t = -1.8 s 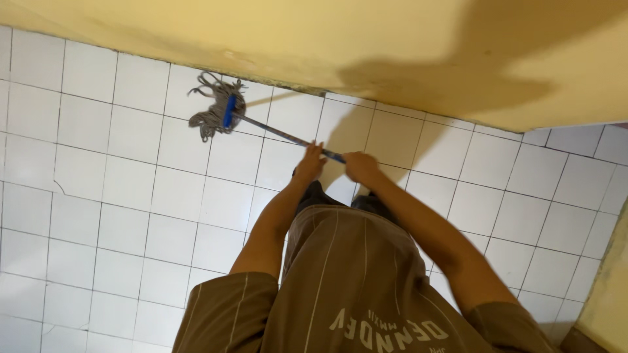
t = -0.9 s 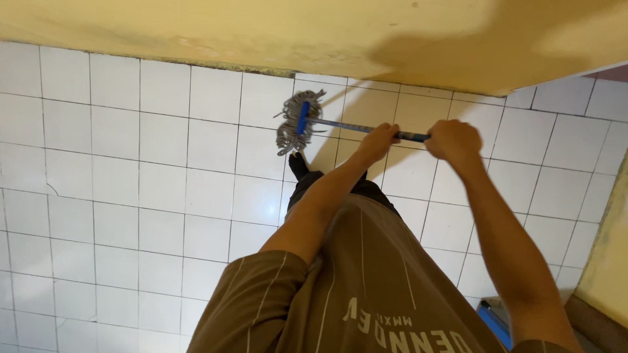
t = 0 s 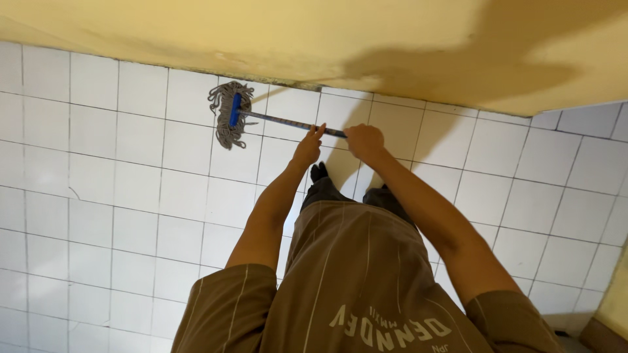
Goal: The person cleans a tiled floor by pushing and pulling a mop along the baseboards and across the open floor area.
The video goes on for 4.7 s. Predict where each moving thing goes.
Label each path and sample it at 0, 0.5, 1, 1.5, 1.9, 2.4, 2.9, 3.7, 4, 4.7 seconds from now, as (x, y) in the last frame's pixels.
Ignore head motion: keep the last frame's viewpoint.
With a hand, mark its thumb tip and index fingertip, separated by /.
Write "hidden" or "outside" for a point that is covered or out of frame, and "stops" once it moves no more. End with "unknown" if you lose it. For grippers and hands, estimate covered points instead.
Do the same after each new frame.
string mop with blue head and long handle: (272, 119) (369, 137) (384, 138) (348, 134) (405, 142) (344, 134) (317, 136) (357, 140) (384, 143) (363, 139)
left hand: (320, 143)/(324, 123) (431, 160)/(437, 139) (438, 155)/(439, 149) (415, 162)/(403, 140) (474, 160)/(463, 148) (402, 157)/(398, 144) (384, 165)/(373, 148) (418, 168)/(408, 152) (458, 163)/(444, 146) (433, 155)/(423, 140)
right hand: (350, 141)/(347, 137) (477, 161)/(475, 154) (480, 165)/(475, 161) (447, 175)/(434, 162) (526, 159)/(512, 156) (428, 160)/(426, 158) (409, 174)/(398, 165) (452, 178)/(444, 170) (495, 175)/(488, 169) (460, 158)/(459, 156)

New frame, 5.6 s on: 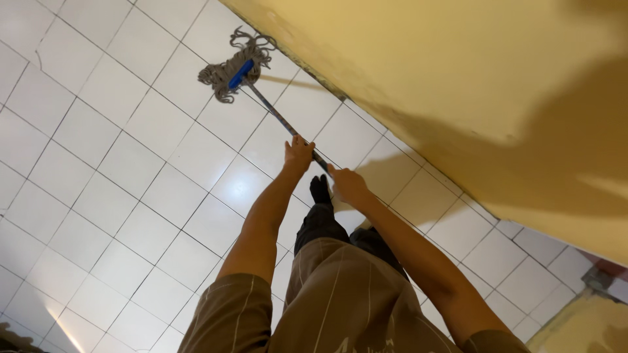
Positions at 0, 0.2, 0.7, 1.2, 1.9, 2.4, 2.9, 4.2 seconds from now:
string mop with blue head and long handle: (268, 106) (293, 127) (418, 191) (475, 225) (397, 168) (376, 175) (478, 262) (413, 196)
left hand: (311, 159)/(310, 144) (346, 174)/(341, 153) (461, 233)/(462, 216) (506, 256)/(503, 243) (416, 200)/(413, 192) (397, 218)/(402, 203) (509, 291)/(521, 270) (427, 240)/(428, 225)
right hand: (336, 181)/(331, 163) (370, 198)/(371, 181) (514, 269)/(507, 257) (565, 295)/(567, 285) (450, 231)/(452, 228) (427, 252)/(425, 241) (582, 338)/(569, 332) (462, 274)/(455, 270)

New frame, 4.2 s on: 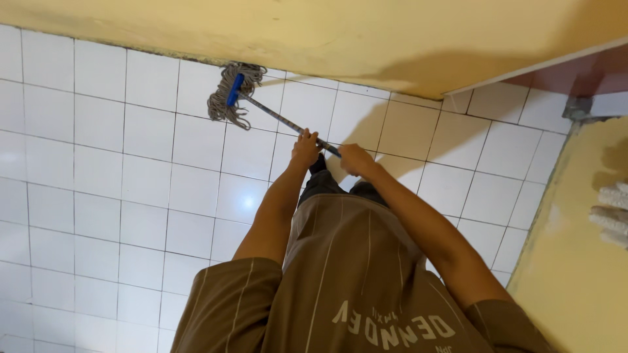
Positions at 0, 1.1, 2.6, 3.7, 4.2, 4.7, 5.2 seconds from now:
string mop with blue head and long handle: (269, 112) (365, 117) (285, 122) (454, 122) (358, 104) (395, 105) (511, 120)
left hand: (322, 148)/(317, 134) (435, 142)/(424, 128) (343, 152)/(334, 140) (533, 151)/(522, 134) (409, 130)/(404, 115) (464, 129)/(453, 113) (589, 143)/(575, 131)
right hand: (345, 161)/(341, 161) (460, 148)/(453, 145) (362, 160)/(359, 154) (577, 157)/(571, 149) (447, 136)/(441, 133) (507, 136)/(500, 133) outside

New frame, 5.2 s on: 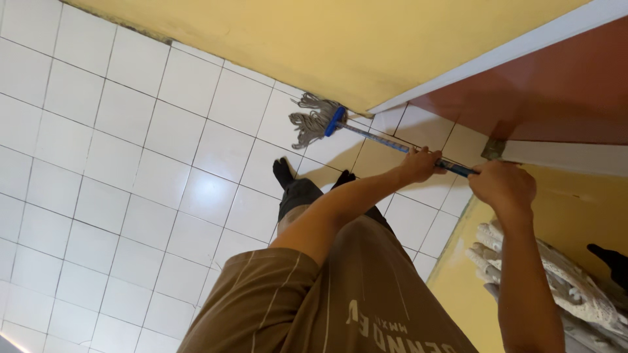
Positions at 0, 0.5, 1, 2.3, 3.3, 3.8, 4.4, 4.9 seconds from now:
string mop with blue head and long handle: (373, 137) (340, 125) (241, 97) (233, 89) (132, 78) (263, 127) (280, 141) (228, 127)
left hand: (443, 173)/(437, 160) (405, 162)/(404, 150) (302, 134)/(300, 126) (306, 125)/(308, 116) (213, 117)/(210, 100) (348, 144)/(344, 134) (340, 174)/(339, 162) (279, 161)/(269, 146)
right hand: (477, 177)/(472, 175) (430, 165)/(433, 161) (306, 140)/(308, 139) (306, 131)/(308, 126) (211, 122)/(207, 109) (358, 149)/(360, 142) (349, 186)/(355, 179) (283, 178)/(282, 167)

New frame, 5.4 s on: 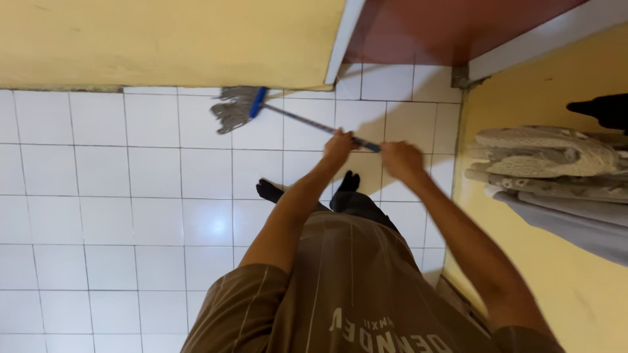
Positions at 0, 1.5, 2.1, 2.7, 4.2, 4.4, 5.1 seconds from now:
string mop with blue head and long handle: (292, 116) (258, 109) (381, 117) (353, 108) (391, 100) (375, 99) (336, 103)
left hand: (362, 145)/(353, 132) (321, 142)/(313, 128) (454, 135)/(440, 123) (407, 132)/(400, 119) (458, 117)/(440, 106) (438, 112)/(422, 100) (403, 122)/(389, 111)
right hand: (385, 154)/(385, 156) (343, 143)/(334, 140) (492, 126)/(492, 127) (442, 129)/(428, 122) (497, 105)/(490, 104) (472, 98)/(470, 98) (426, 115)/(428, 119)

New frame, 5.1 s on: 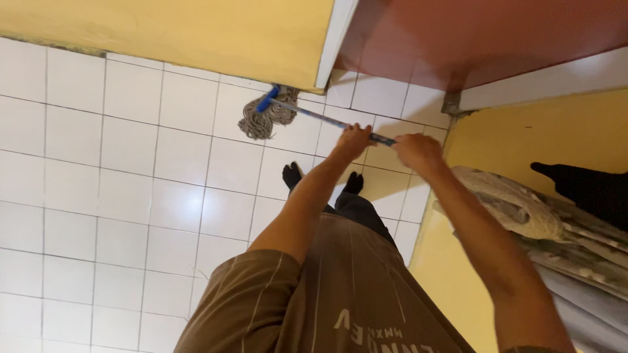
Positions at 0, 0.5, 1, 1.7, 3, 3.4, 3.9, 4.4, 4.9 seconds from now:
string mop with blue head and long handle: (312, 114) (373, 128) (281, 131) (258, 151) (316, 153) (277, 133) (371, 143) (429, 150) (291, 139)
left hand: (378, 145)/(367, 130) (439, 150)/(428, 136) (341, 154)/(330, 142) (329, 180)/(317, 164) (359, 178)/(355, 168) (323, 162)/(314, 145) (427, 160)/(419, 150) (482, 158)/(473, 151) (341, 163)/(333, 148)
right hand: (396, 147)/(398, 150) (469, 154)/(472, 151) (355, 160)/(357, 160) (350, 197)/(339, 187) (388, 200)/(383, 199) (350, 181)/(346, 167) (479, 170)/(475, 166) (542, 164)/(545, 157) (373, 174)/(369, 169)

